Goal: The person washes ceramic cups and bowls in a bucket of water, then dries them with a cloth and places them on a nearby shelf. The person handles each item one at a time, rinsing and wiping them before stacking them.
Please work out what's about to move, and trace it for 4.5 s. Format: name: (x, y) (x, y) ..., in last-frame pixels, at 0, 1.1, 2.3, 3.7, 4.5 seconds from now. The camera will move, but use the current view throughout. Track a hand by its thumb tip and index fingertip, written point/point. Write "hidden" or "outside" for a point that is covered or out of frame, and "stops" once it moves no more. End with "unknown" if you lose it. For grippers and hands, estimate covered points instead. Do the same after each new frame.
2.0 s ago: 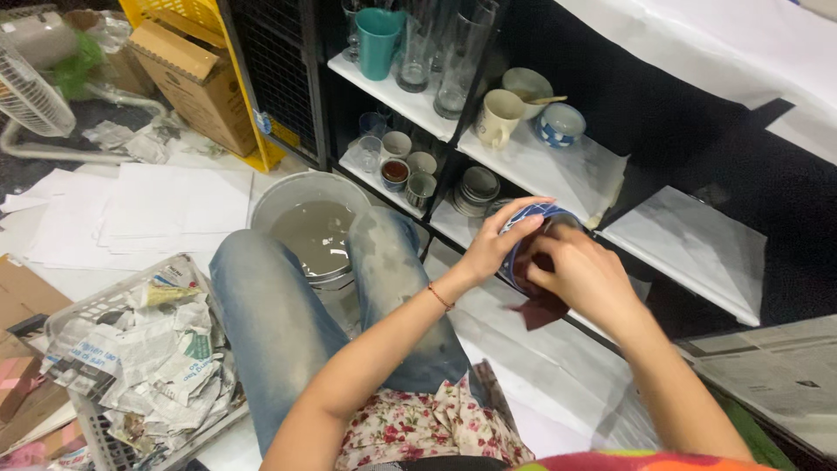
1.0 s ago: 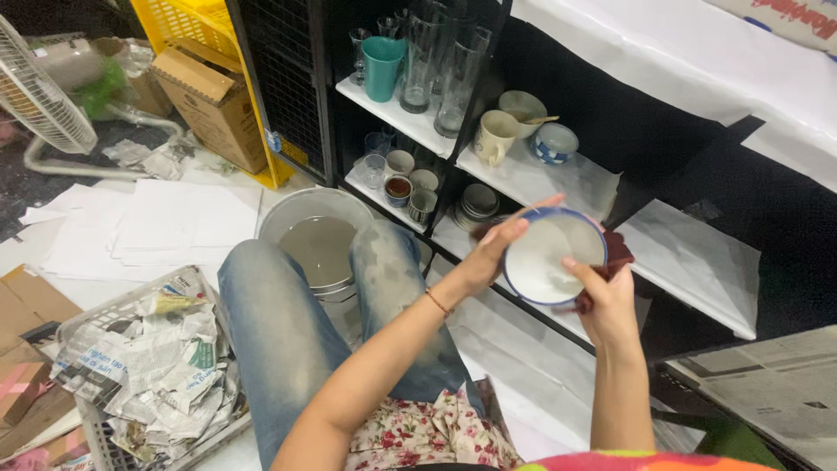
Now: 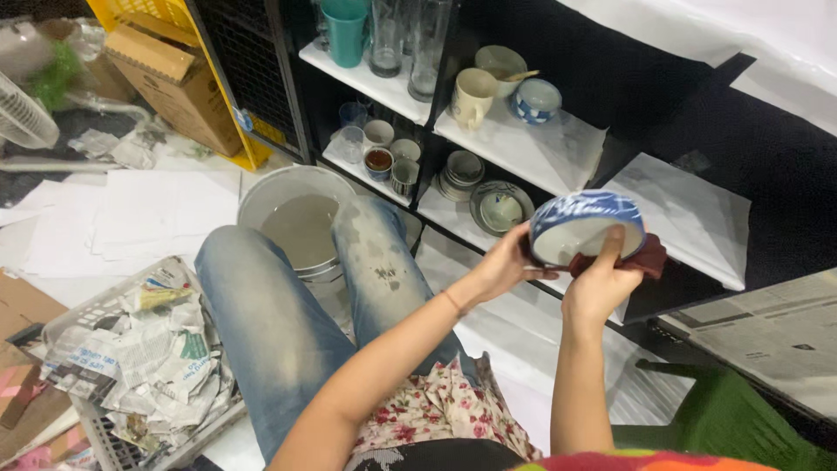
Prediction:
blue and white patterned bowl: (586, 229) (277, 164) (275, 184) (295, 195) (296, 215)
maroon cloth: (641, 259) (304, 151) (285, 165) (284, 152) (310, 186)
left hand: (530, 232)/(549, 224) (272, 191)/(242, 155) (267, 183)/(257, 184) (314, 204)/(319, 199) (293, 207)/(303, 198)
right hand: (616, 232)/(628, 225) (299, 153)/(280, 133) (282, 162)/(281, 135) (263, 164)/(269, 145) (291, 194)/(300, 182)

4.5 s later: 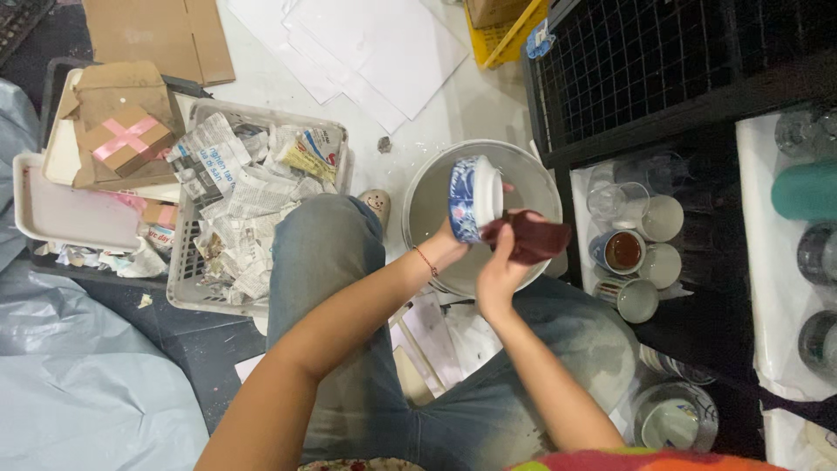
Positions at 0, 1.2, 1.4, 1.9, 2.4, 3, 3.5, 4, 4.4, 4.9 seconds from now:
blue and white patterned bowl: (475, 199) (476, 186) (500, 209) (568, 317) outside outside outside outside outside hidden
maroon cloth: (534, 238) (520, 233) (561, 210) (628, 382) outside outside outside outside (638, 307) (528, 202)
left hand: (479, 189)/(498, 185) (460, 167)/(459, 167) (483, 180)/(487, 176) (580, 291)/(573, 275) outside/(741, 463) outside/(826, 457) outside outside (582, 331)/(617, 263) (530, 194)/(554, 163)
right hand: (505, 229)/(526, 217) (512, 231)/(517, 209) (558, 210)/(550, 181) (591, 373)/(622, 361) outside outside outside outside (621, 346)/(671, 318) (539, 267)/(612, 210)

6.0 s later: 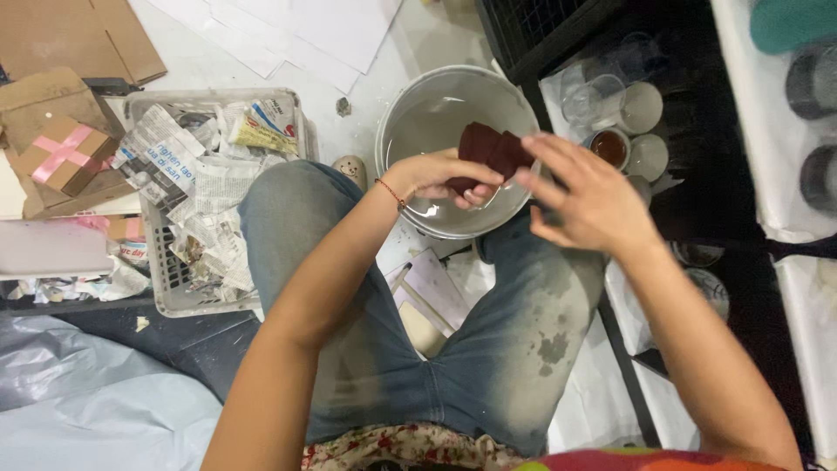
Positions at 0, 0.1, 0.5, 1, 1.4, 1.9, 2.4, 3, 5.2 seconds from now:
maroon cloth: (490, 153) (500, 178) (476, 150) (462, 142) (473, 165) (454, 146) (435, 110) (413, 102) (391, 116)
left hand: (495, 181)/(497, 187) (498, 215)/(489, 216) (481, 166)/(472, 155) (449, 147)/(446, 142) (466, 212)/(449, 191) (443, 146)/(441, 144) (420, 106)/(414, 107) (376, 74)/(349, 83) (660, 311)/(651, 315)
right hand: (533, 205)/(524, 168) (521, 209)/(498, 189) (481, 146)/(484, 142) (462, 159)/(462, 142) (480, 171)/(464, 143) (460, 147)/(457, 143) (441, 138)/(456, 87) (442, 105)/(447, 98) unknown

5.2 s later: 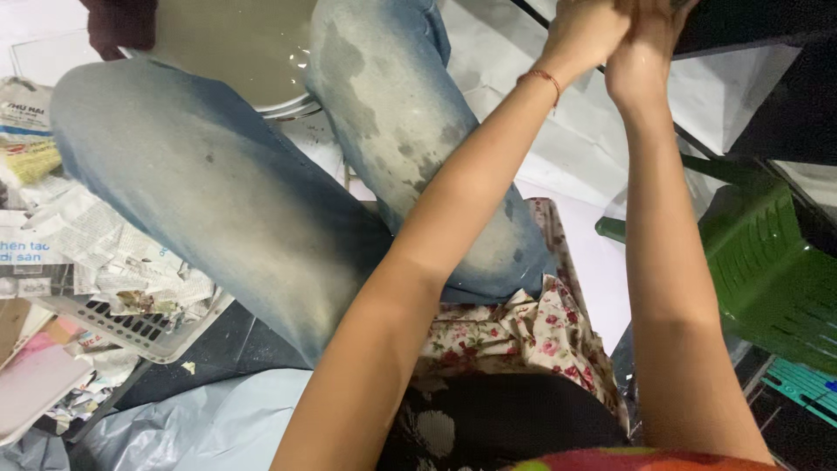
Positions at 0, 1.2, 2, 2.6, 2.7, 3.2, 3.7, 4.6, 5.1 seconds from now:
white bowl with colorful rim pattern: hidden (231, 3) (282, 35) (240, 7) (236, 6) (238, 17) (282, 35) (254, 19) (259, 22)
left hand: (629, 6)/(621, 19) (205, 17)/outside (258, 44)/(262, 37) (234, 13)/(239, 23) (247, 18)/(252, 28) (242, 26)/(250, 27) (261, 28)/(267, 27) (246, 27)/(237, 26) (243, 24)/(237, 28)

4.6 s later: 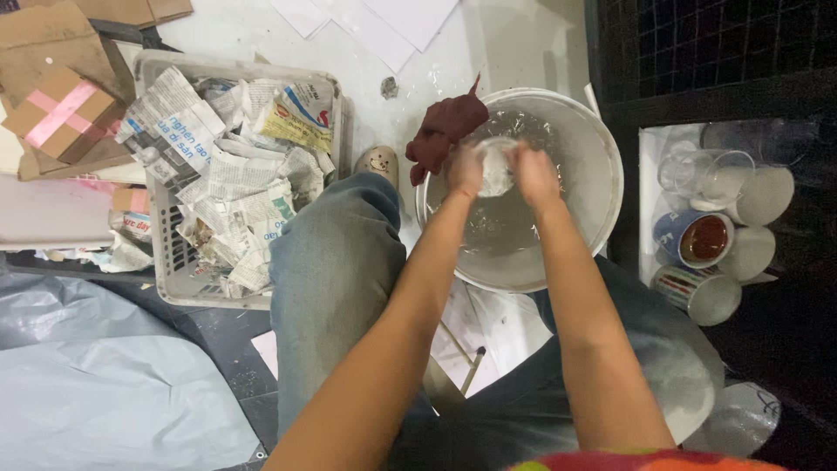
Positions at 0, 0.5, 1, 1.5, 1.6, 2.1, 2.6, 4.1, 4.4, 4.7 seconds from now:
maroon cloth: (445, 130) (445, 130) (445, 130) (445, 130) (445, 130) (445, 130) (445, 130) (564, 181) (532, 212) (604, 186)
white bowl with colorful rim pattern: (494, 166) (496, 171) (553, 168) (530, 204) (523, 214) (568, 179) (564, 164) (602, 144) (574, 168) (566, 178)
left hand: (481, 159)/(474, 149) (486, 160)/(477, 155) (512, 188)/(558, 146) (512, 208)/(534, 164) (507, 204)/(523, 157) (548, 201)/(571, 144) (517, 155)/(530, 112) (551, 120)/(593, 155) (527, 134)/(552, 155) (546, 123)/(553, 109)
right hand: (507, 153)/(512, 150) (503, 165)/(518, 161) (576, 176)/(578, 158) (556, 227)/(549, 196) (551, 225)/(529, 190) (580, 178)/(579, 154) (604, 166)/(584, 149) (563, 215)/(570, 178) (544, 215)/(546, 186) (614, 194)/(651, 171)

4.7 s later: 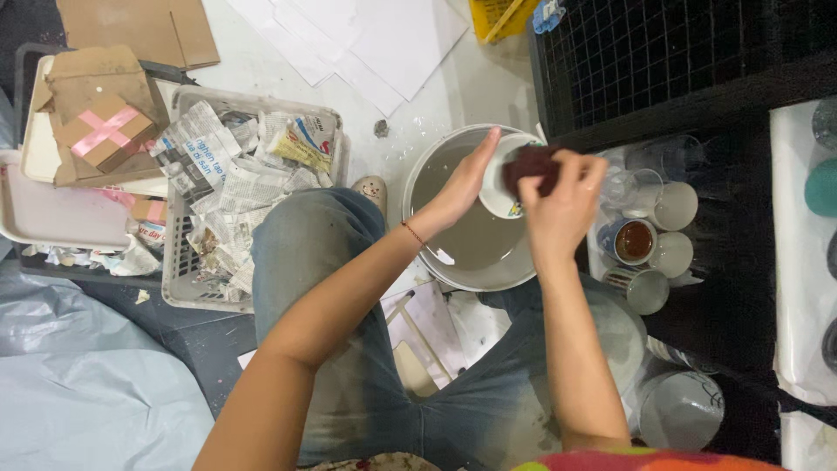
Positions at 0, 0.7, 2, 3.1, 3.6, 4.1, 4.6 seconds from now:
maroon cloth: (531, 170) (504, 188) (589, 176) (598, 189) (494, 174) (553, 186) (504, 206)
white bowl with colorful rim pattern: (511, 177) hidden (541, 176) (528, 183) (532, 164) (482, 134) (513, 142)
left hand: (491, 131)/(501, 132) (496, 201)/(518, 138) (503, 183)/(508, 164) (508, 186)/(513, 192) (484, 144)/(516, 146) (466, 126)/(496, 131) (487, 137)/(499, 124)
right hand: (540, 178)/(559, 157) (531, 202)/(514, 172) (554, 186)/(568, 174) (641, 184)/(595, 165) (500, 194)/(501, 161) (558, 177)/(566, 173) (533, 194)/(516, 176)

